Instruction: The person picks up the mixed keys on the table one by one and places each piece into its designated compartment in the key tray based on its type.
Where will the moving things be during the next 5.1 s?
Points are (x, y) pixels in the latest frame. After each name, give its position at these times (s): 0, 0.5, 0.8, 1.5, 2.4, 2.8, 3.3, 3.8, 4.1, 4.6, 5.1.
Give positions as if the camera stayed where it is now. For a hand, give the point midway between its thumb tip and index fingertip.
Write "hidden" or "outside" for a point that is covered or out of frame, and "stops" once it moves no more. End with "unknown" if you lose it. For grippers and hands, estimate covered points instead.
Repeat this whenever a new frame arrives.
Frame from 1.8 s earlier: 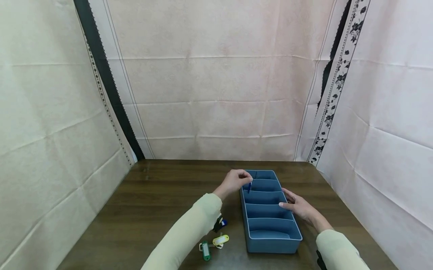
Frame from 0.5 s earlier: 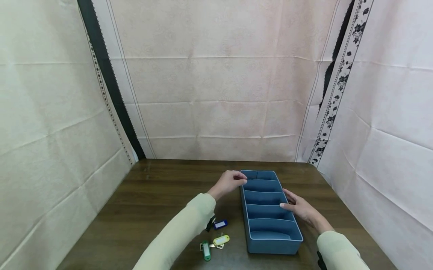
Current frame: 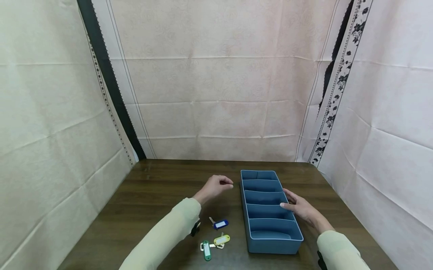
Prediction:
key with blue tag: (221, 224) (221, 224) (221, 224) (221, 224) (221, 224) (221, 219) (219, 216) (228, 208) (232, 204) (242, 193) (254, 190)
left hand: (231, 185) (221, 196) (217, 203) (215, 223) (214, 227) (215, 221) (220, 209) (228, 200) (233, 195) (241, 185) (255, 182)

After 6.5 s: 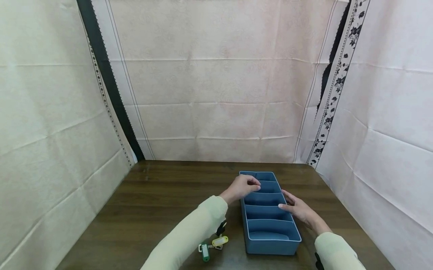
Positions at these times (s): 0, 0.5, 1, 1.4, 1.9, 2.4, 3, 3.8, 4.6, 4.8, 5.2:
key with green tag: (205, 252) (205, 252) (205, 252) (205, 252) (205, 252) (205, 252) (203, 244) (203, 233) (223, 206) (230, 203) (243, 199)
left hand: (259, 187) (249, 183) (230, 192) (212, 211) (202, 239) (204, 247) (202, 239) (200, 225) (221, 199) (229, 197) (242, 191)

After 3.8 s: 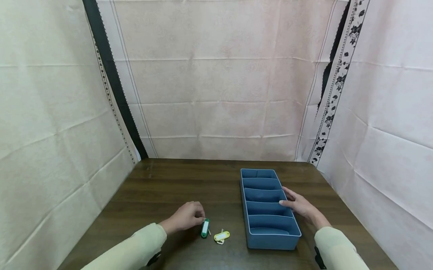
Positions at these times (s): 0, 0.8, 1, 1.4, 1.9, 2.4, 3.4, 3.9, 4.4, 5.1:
key with green tag: (205, 228) (225, 202) (231, 199) (244, 195) (260, 198) (264, 204) hidden hidden hidden hidden
left hand: (202, 220) (222, 195) (230, 193) (243, 188) (259, 191) (265, 196) (250, 193) (239, 197) (224, 210) (216, 232)

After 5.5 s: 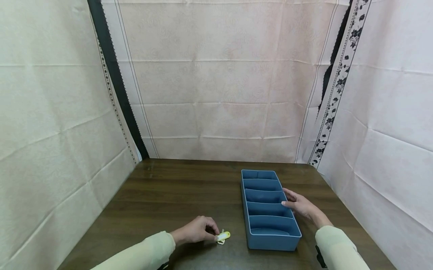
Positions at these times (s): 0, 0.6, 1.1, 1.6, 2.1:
key with yellow tag: (223, 236) (224, 236) (224, 232) (223, 228) (238, 209)
left hand: (216, 238) (216, 241) (218, 235) (222, 217) (240, 204)

